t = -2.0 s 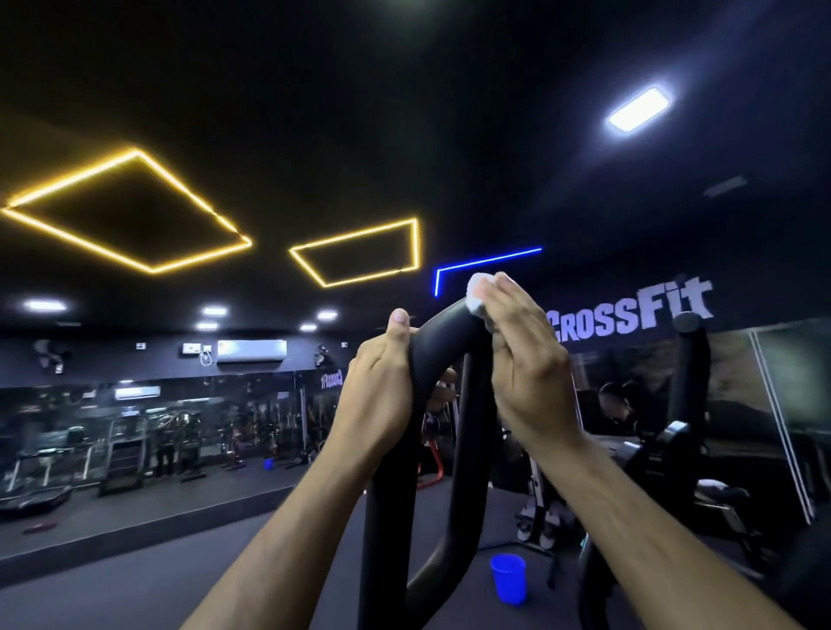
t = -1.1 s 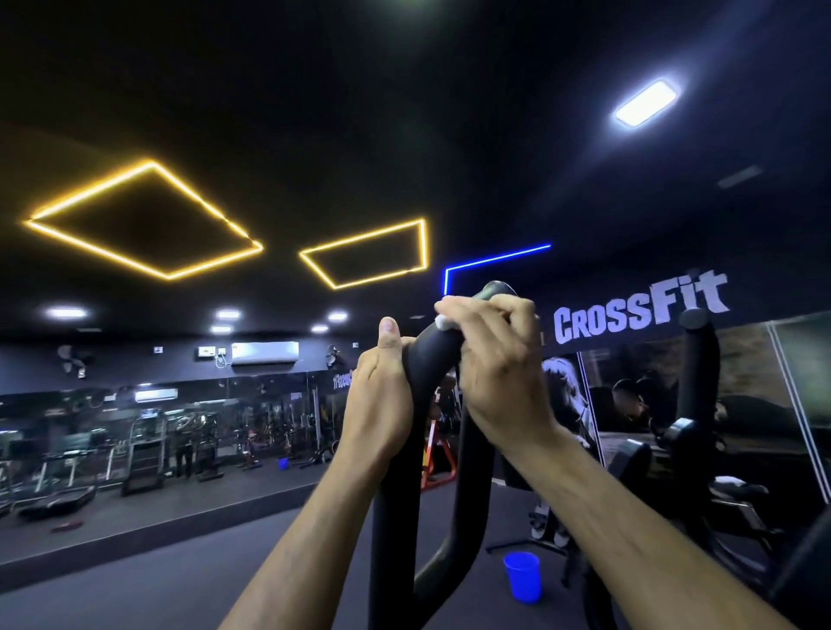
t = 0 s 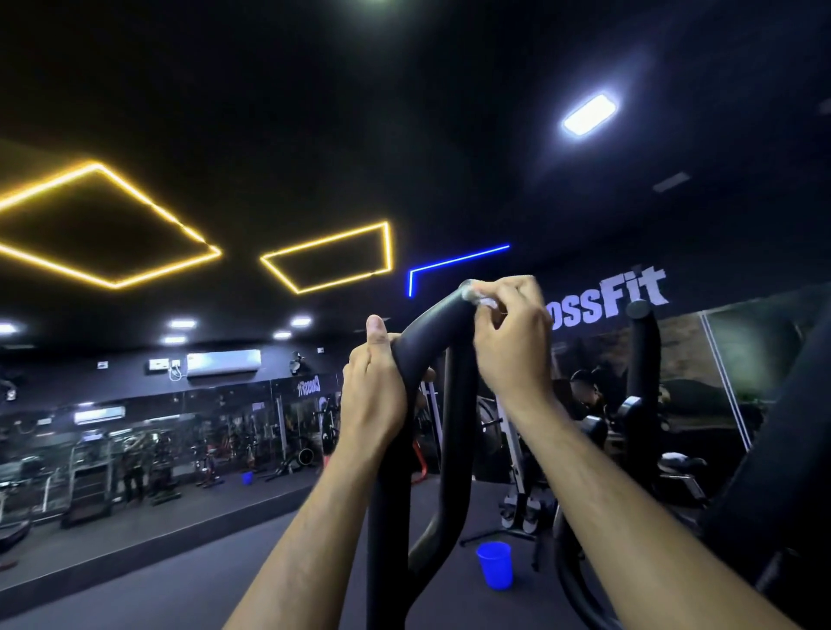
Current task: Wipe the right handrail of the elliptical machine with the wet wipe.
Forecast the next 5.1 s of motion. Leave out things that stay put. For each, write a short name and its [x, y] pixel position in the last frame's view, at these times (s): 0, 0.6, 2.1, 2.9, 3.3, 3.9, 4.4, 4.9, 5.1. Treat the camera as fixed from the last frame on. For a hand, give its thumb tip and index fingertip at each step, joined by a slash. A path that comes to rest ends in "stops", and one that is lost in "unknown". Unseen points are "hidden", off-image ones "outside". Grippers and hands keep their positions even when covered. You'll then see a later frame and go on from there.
white wet wipe: [478, 296] [466, 311] [424, 379] [390, 377] [377, 389] [441, 306] [399, 325] [396, 343] [393, 349]
left hand: [368, 312]/[423, 343] [368, 316]/[422, 343] [351, 382]/[420, 434] [347, 381]/[418, 427] [344, 380]/[413, 409] [348, 385]/[414, 427] [348, 383]/[412, 429] [350, 387]/[413, 435] [348, 385]/[414, 438]
right hand: [487, 304]/[472, 289] [467, 312]/[466, 301] [431, 386]/[424, 368] [436, 376]/[393, 354] [391, 381]/[381, 377] [425, 296]/[431, 288] [424, 353]/[387, 335] [416, 353]/[405, 348] [405, 380]/[389, 367]

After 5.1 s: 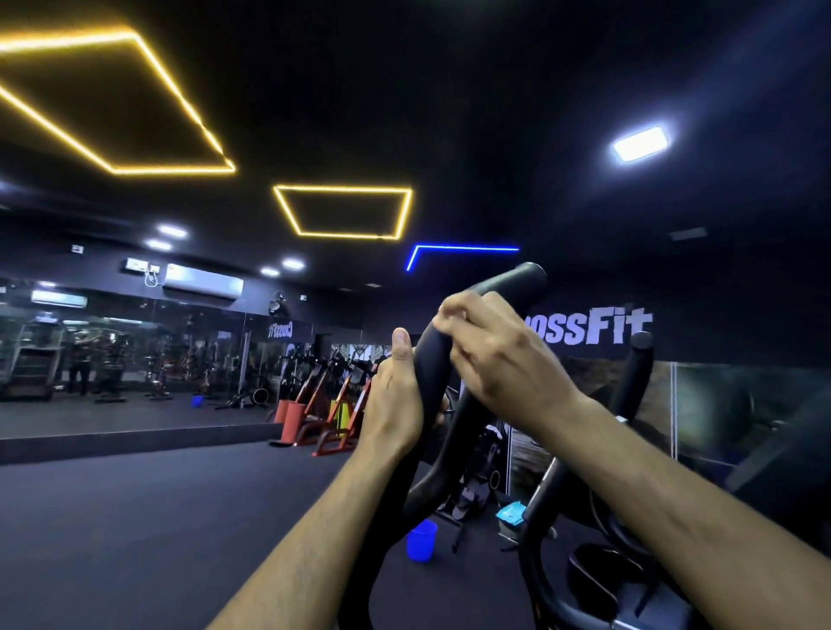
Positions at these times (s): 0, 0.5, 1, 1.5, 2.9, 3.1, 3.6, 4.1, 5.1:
white wet wipe: [452, 305] [441, 316] [429, 326] [430, 332] [491, 280] [451, 306] [484, 279] [479, 325] [465, 352]
left hand: [398, 328]/[442, 395] [395, 322]/[444, 376] [396, 317]/[446, 342] [396, 332]/[448, 338] [391, 330]/[405, 351] [411, 330]/[442, 378] [406, 336]/[443, 385] [403, 327]/[445, 378] [398, 333]/[438, 380]
right hand: [458, 338]/[444, 322] [455, 339]/[435, 326] [459, 364]/[427, 338] [452, 367]/[419, 342] [492, 289]/[487, 285] [462, 324]/[458, 321] [486, 302]/[479, 293] [485, 341]/[500, 301] [468, 358]/[477, 341]

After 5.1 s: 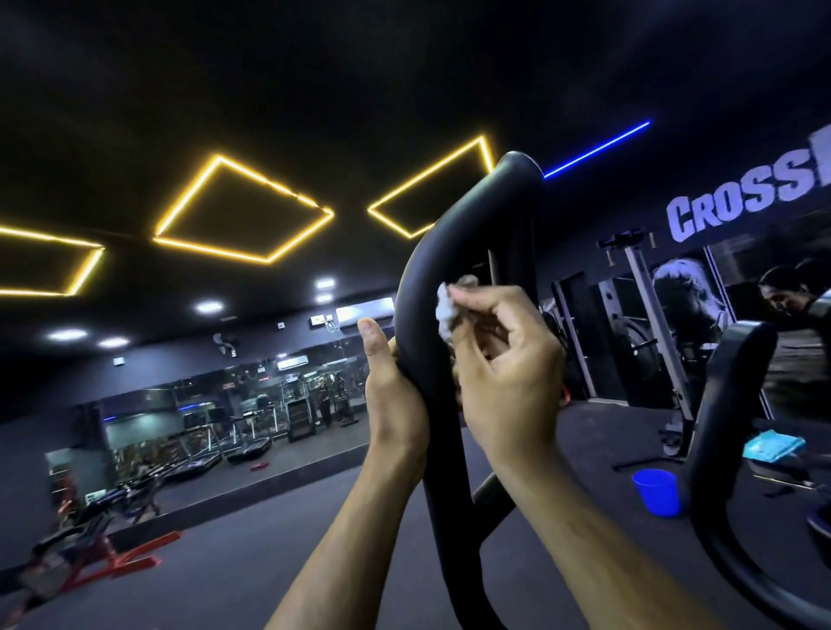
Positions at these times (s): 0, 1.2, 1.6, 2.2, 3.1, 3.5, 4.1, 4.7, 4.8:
white wet wipe: [448, 310] [453, 259] [445, 310] [397, 287] [399, 303] [401, 390] [450, 336] [473, 292] [475, 287]
left hand: [372, 320]/[459, 349] [392, 389]/[480, 425] [394, 389]/[470, 432] [396, 389]/[467, 443] [398, 391]/[460, 439] [382, 393]/[458, 430] [391, 391]/[456, 444] [396, 392]/[474, 431] [395, 389]/[470, 437]
right hand: [460, 315]/[455, 292] [460, 260]/[452, 239] [456, 309]/[444, 293] [408, 284]/[406, 281] [416, 309]/[397, 286] [414, 414]/[404, 408] [456, 342]/[443, 316] [469, 292]/[471, 273] [466, 287]/[469, 272]

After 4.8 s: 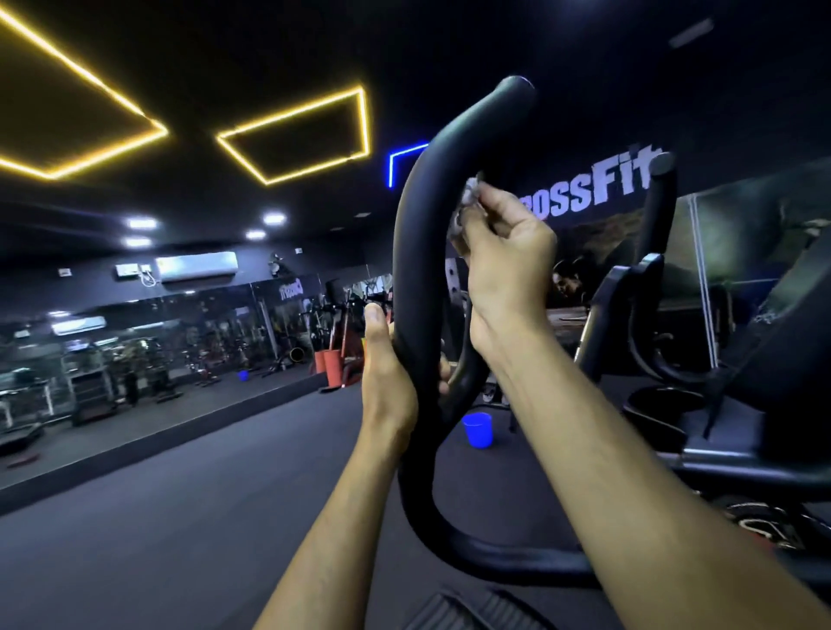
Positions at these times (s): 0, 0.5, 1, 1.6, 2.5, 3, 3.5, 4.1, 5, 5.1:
white wet wipe: [466, 204] [449, 245] [450, 320] [451, 302] [456, 325] [429, 312] [394, 347] [398, 334] [404, 443] [407, 458]
left hand: [374, 301]/[443, 348] [379, 300]/[442, 347] [378, 299]/[438, 342] [382, 308]/[446, 349] [380, 323]/[440, 364] [382, 338]/[437, 358] [382, 336]/[433, 361] [373, 341]/[443, 355] [389, 397]/[435, 395] [390, 395]/[436, 403]
right hand: [461, 201]/[459, 189] [447, 257]/[446, 236] [455, 319]/[444, 300] [453, 300]/[445, 282] [468, 328]/[453, 310] [447, 318]/[433, 301] [413, 345]/[407, 344] [414, 340]/[406, 341] [414, 460]/[404, 456] [423, 461]/[406, 458]

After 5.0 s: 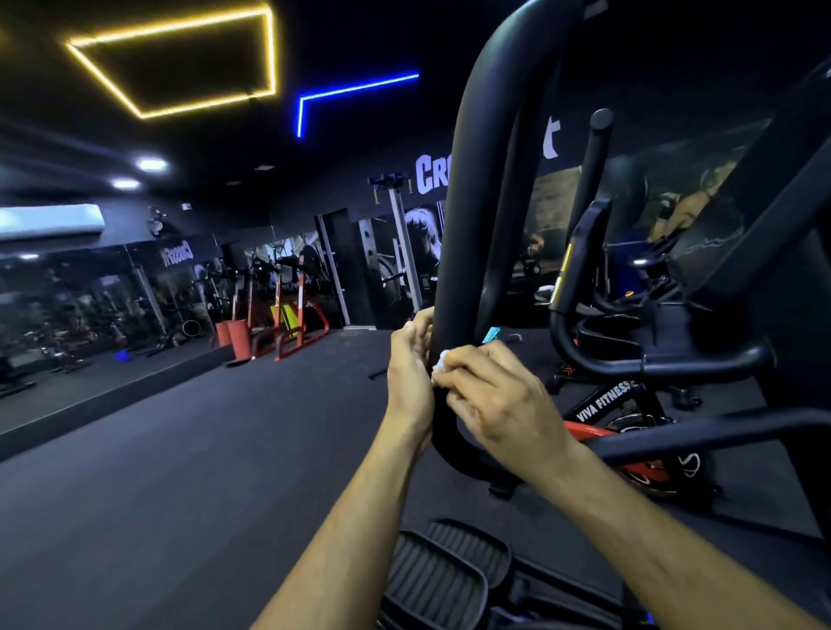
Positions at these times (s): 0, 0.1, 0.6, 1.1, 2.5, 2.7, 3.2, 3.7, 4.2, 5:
white wet wipe: [441, 362] [448, 375] [487, 314] [470, 345] [473, 376] [481, 379] [502, 388] [586, 105] [546, 80] [507, 156]
left hand: [411, 324]/[457, 319] [416, 320]/[460, 326] [414, 321]/[457, 337] [416, 324]/[460, 342] [413, 339]/[458, 348] [411, 336]/[449, 332] [462, 343]/[437, 299] [584, 225]/[529, 161] [532, 275]/[543, 232] [498, 221]/[442, 161]
right hand: [454, 376]/[442, 375] [464, 377]/[449, 375] [491, 309]/[485, 291] [486, 358]/[479, 340] [468, 387]/[462, 374] [457, 375]/[440, 362] [495, 397]/[478, 378] [601, 103]/[587, 89] [557, 98]/[528, 92] [531, 167]/[496, 152]

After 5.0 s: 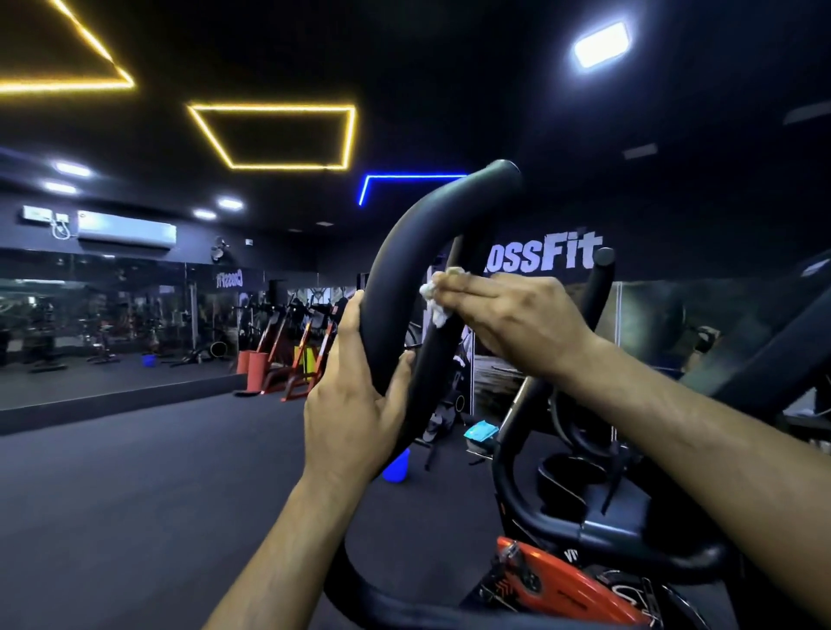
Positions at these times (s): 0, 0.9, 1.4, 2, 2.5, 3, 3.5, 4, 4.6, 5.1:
white wet wipe: [439, 294] [390, 422] [419, 331] [444, 266] [403, 386] [489, 373] [505, 221] [490, 243] [496, 248] [490, 253]
left hand: [409, 354]/[361, 291] [365, 344]/[377, 345] [362, 345]/[373, 335] [366, 308]/[383, 314] [361, 316]/[380, 302] [462, 373]/[480, 327] [449, 295]/[450, 321] [451, 305]/[448, 334] [457, 311]/[451, 335] [451, 312]/[448, 335]
right hand: [461, 308]/[428, 288] [385, 451]/[362, 431] [424, 324]/[422, 308] [440, 274]/[447, 239] [406, 394]/[401, 354] [476, 382]/[469, 350] [504, 231]/[506, 221] [509, 244]/[514, 227] [493, 254]/[510, 234] [494, 268]/[492, 248]

